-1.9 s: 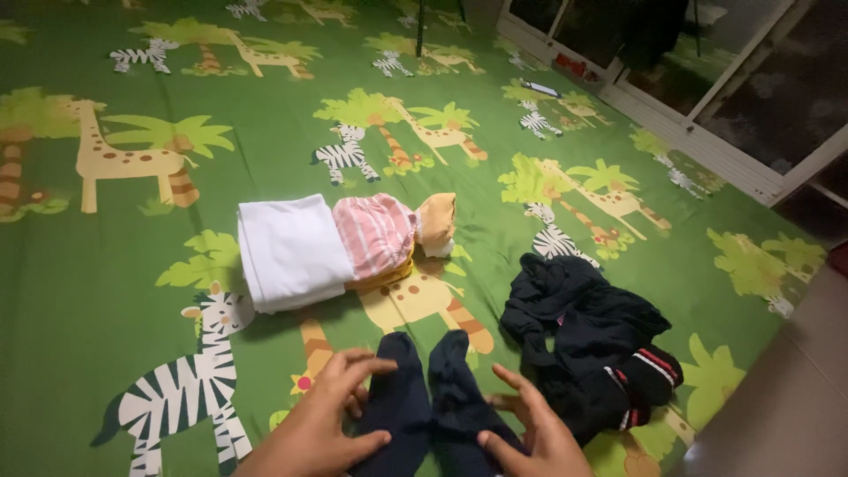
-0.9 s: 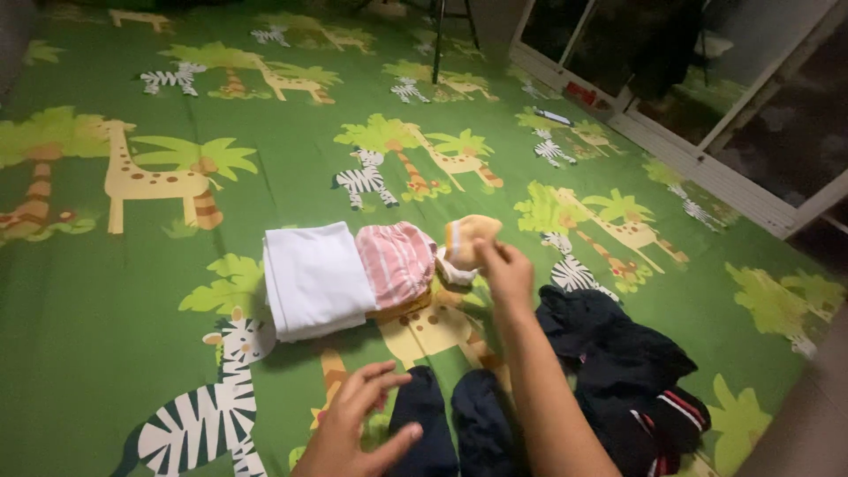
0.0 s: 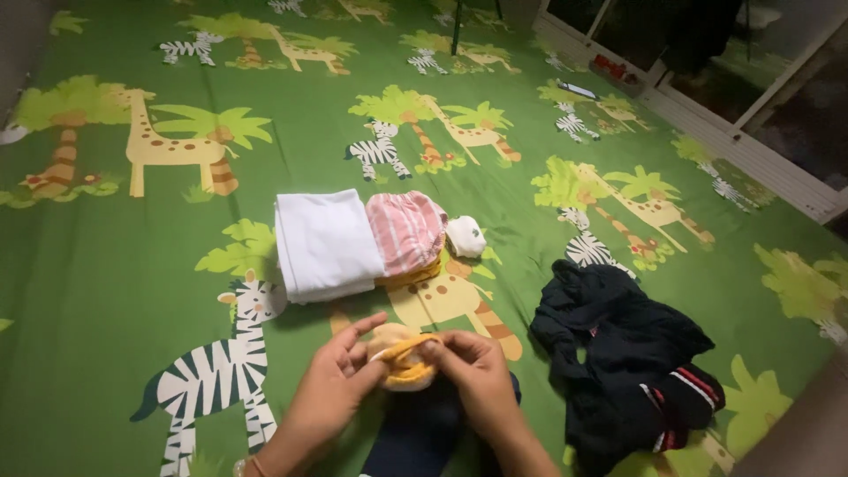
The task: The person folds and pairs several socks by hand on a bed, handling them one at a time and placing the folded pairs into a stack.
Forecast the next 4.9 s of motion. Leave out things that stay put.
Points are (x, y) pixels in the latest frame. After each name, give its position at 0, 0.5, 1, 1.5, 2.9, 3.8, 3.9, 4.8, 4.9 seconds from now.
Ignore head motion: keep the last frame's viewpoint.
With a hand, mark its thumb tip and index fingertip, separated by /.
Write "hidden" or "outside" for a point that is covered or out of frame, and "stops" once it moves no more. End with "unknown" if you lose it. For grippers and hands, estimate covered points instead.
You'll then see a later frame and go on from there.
yellow ankle sock: (401, 356) (421, 407) (394, 358) (395, 354) (366, 355) (426, 362) (468, 384) (425, 369) (425, 369)
yellow ankle sock: (401, 356) (428, 401) (450, 343) (554, 297) (430, 371) (476, 285) (395, 321) (427, 358) (428, 358)
left hand: (387, 365)/(388, 315) (377, 370)/(420, 327) (374, 338)/(375, 303) (362, 332)/(367, 301) (352, 327)/(348, 313) (381, 349)/(382, 341) (376, 344)/(381, 344) (379, 359)/(371, 354) (377, 360)/(370, 357)
right hand: (430, 345)/(420, 347) (439, 346)/(406, 347) (476, 321)/(471, 319) (553, 292)/(585, 280) (451, 351)/(457, 332) (467, 297)/(483, 275) (378, 340)/(405, 328) (461, 369)/(476, 368) (463, 377)/(480, 366)

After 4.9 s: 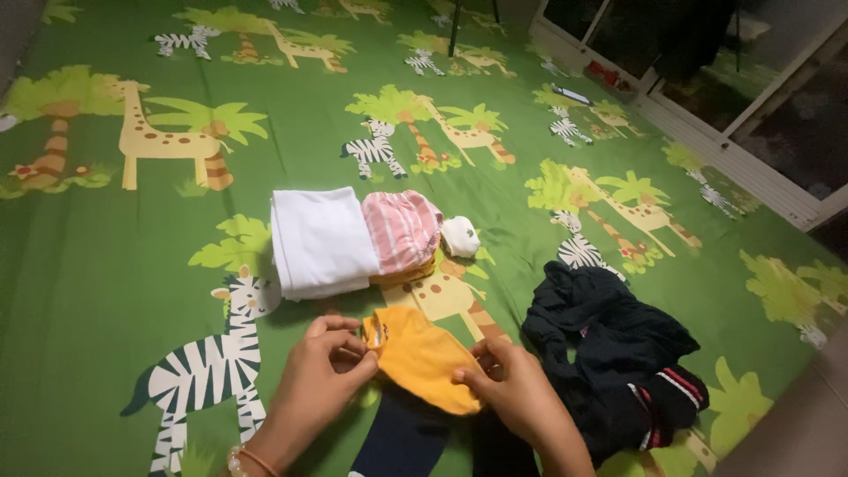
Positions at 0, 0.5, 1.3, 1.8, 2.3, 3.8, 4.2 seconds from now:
yellow ankle sock: (419, 366) (385, 350) (532, 262) stops
yellow ankle sock: (421, 355) (386, 341) (532, 258) stops
white sock with grey toe: (458, 237) (458, 237) (399, 332) (413, 357) (392, 384) (400, 344) (372, 327)
white sock with grey toe: (458, 237) (458, 237) (398, 332) (414, 357) (398, 383) (518, 320) (522, 299)
left hand: (371, 356)/(364, 354) (342, 342)/(313, 303) (386, 346)/(387, 317) (398, 373)/(407, 350) (358, 395)/(383, 402) (348, 323)/(371, 314) (310, 306)/(341, 303)
right hand: (456, 374)/(473, 363) (448, 293)/(451, 287) (415, 370)/(418, 322) (438, 353)/(428, 348) (414, 357)/(401, 358) (546, 312)/(545, 304) (442, 337)/(457, 311)

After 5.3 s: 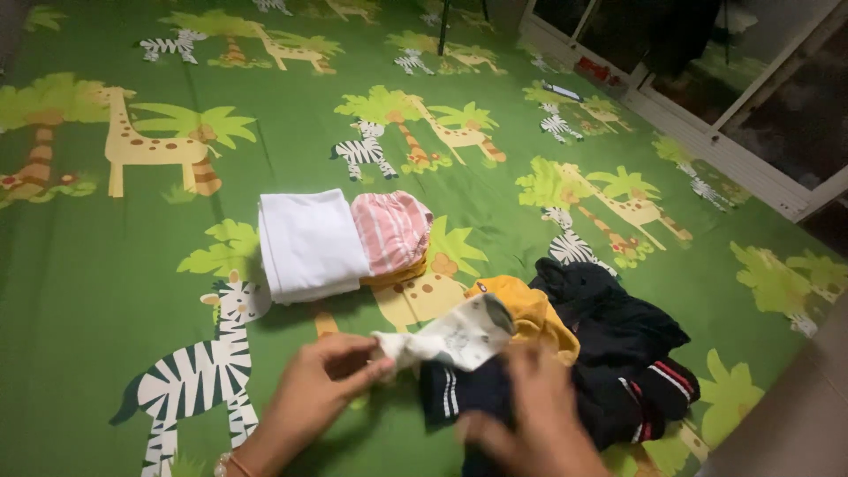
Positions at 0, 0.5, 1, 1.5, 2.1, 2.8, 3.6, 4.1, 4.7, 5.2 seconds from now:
white sock with grey toe: (450, 335) (419, 341) (406, 362) (407, 377) (408, 385) (417, 402) (411, 408) (408, 405) (377, 394) (379, 400)
white sock with grey toe: (505, 289) (505, 289) (505, 289) (505, 289) (505, 289) (505, 289) (522, 298) (540, 389) (467, 383) (467, 383)
navy sock with white stripes: (466, 392) (517, 309) (483, 312) stops
navy sock with white stripes: (497, 444) (555, 349) (542, 359) stops
left hand: (384, 365)/(381, 350) (350, 356)/(354, 350) (369, 389)/(346, 359) (373, 440)/(384, 349) (374, 435)/(388, 428) outside/(419, 384) outside/(414, 369) (383, 375)/(382, 341) (372, 406)/(368, 398) (374, 447)/(363, 429)
right hand: (487, 389)/(502, 348) (575, 312)/(565, 277) (450, 338)/(467, 306) (423, 324)/(445, 284) outside/(409, 458) outside/(412, 472) (539, 303)/(548, 298) (540, 364)/(530, 366) outside/(399, 470) (409, 472)/(401, 449)

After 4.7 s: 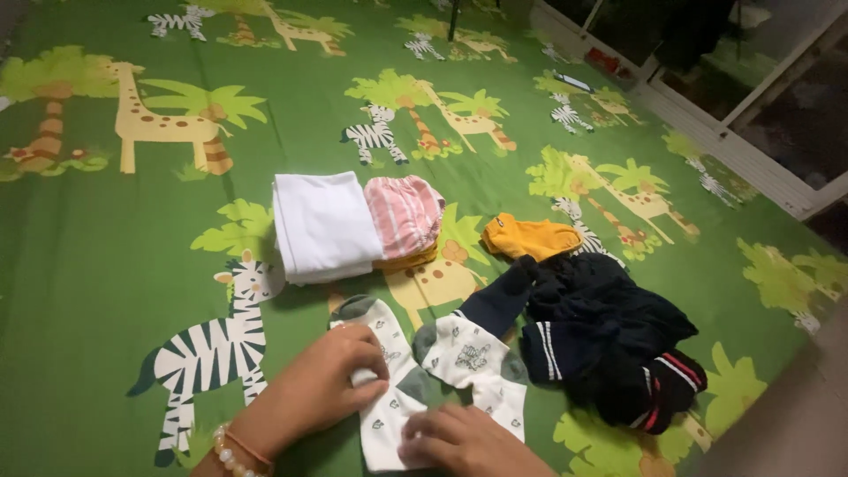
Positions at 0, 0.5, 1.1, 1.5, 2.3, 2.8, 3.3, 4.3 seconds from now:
white sock with grey toe: (388, 378) (389, 384) (385, 374) (387, 373) (394, 381) (400, 385) (402, 378) (409, 395)
left hand: (384, 389)/(379, 382) (388, 428)/(375, 411) (378, 422)/(353, 399) (386, 461)/(367, 417) (376, 420)/(364, 408) (376, 439)/(371, 408) (385, 389)/(380, 375) (396, 384)/(385, 371)
right hand: (431, 469)/(410, 451) (416, 456)/(409, 433) (390, 454)/(400, 413) (399, 446)/(403, 425) (400, 423)/(415, 402) (407, 428)/(409, 408) (406, 429)/(414, 393) (417, 403)/(427, 391)

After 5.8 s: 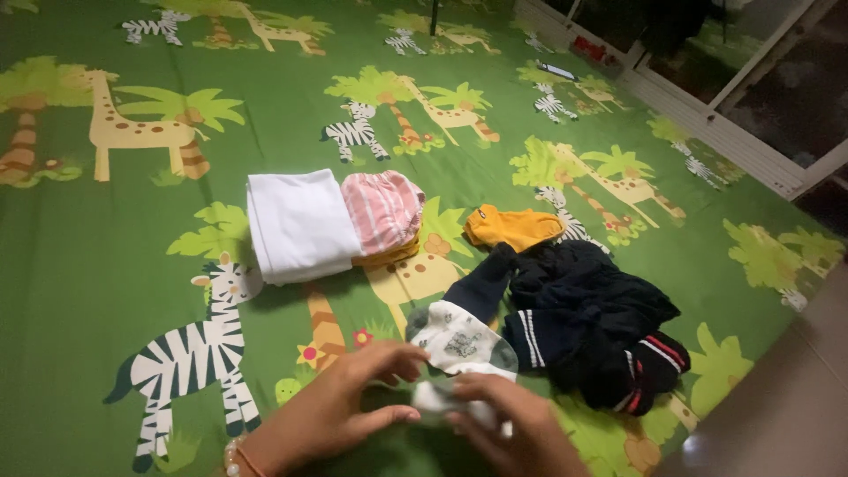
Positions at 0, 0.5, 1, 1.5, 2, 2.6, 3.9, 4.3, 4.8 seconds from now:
white sock with grey toe: (450, 401) (535, 427) (522, 434) (481, 401) (448, 390) (432, 408) (431, 443) (440, 464) outside
white sock with grey toe: (464, 344) (466, 358) (443, 410) (441, 441) (436, 445) (436, 451) (430, 475) (437, 476) outside
left hand: (415, 417)/(425, 360) (489, 428)/(472, 424) outside outside (412, 410)/(412, 362) (414, 424)/(421, 339) (417, 460)/(428, 437) outside outside
right hand: (456, 424)/(460, 392) (537, 441)/(550, 421) (522, 449)/(536, 409) (488, 412)/(480, 382) (460, 402)/(446, 377) (437, 426)/(438, 404) (451, 470)/(446, 447) outside/(450, 439) outside

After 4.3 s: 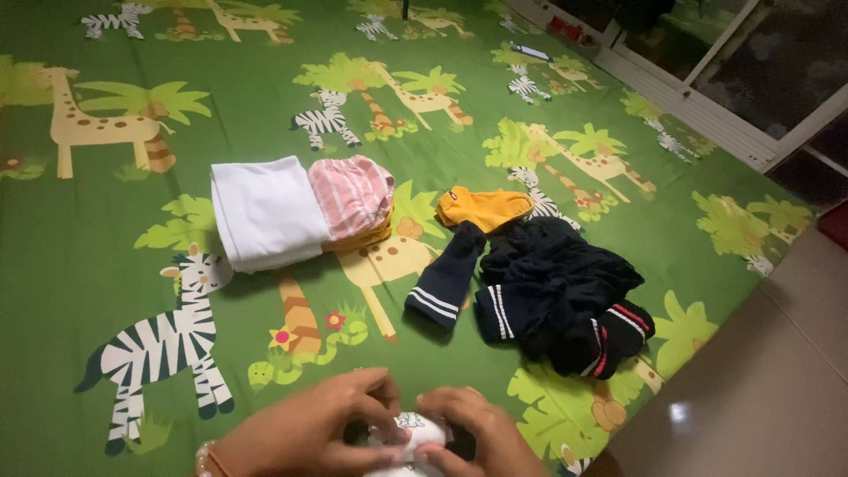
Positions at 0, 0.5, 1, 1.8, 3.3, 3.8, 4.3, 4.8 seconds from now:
white sock with grey toe: (411, 431) (398, 463) (390, 465) (405, 443) (393, 365) (395, 386) (391, 380) (391, 374)
white sock with grey toe: (411, 444) (401, 465) (392, 467) (408, 444) (391, 370) (394, 388) (395, 379) (401, 376)
left hand: (390, 463)/(393, 449) outside/(402, 451) outside/(383, 471) (392, 457)/(400, 430) (401, 398)/(407, 347) (385, 426)/(398, 352) (390, 413)/(401, 353) (392, 403)/(398, 348)
right hand: (424, 456)/(423, 408) outside/(435, 464) (413, 474)/(407, 447) (418, 457)/(417, 423) (438, 393)/(443, 379) (414, 406)/(415, 340) (414, 408)/(416, 361) (426, 408)/(426, 374)

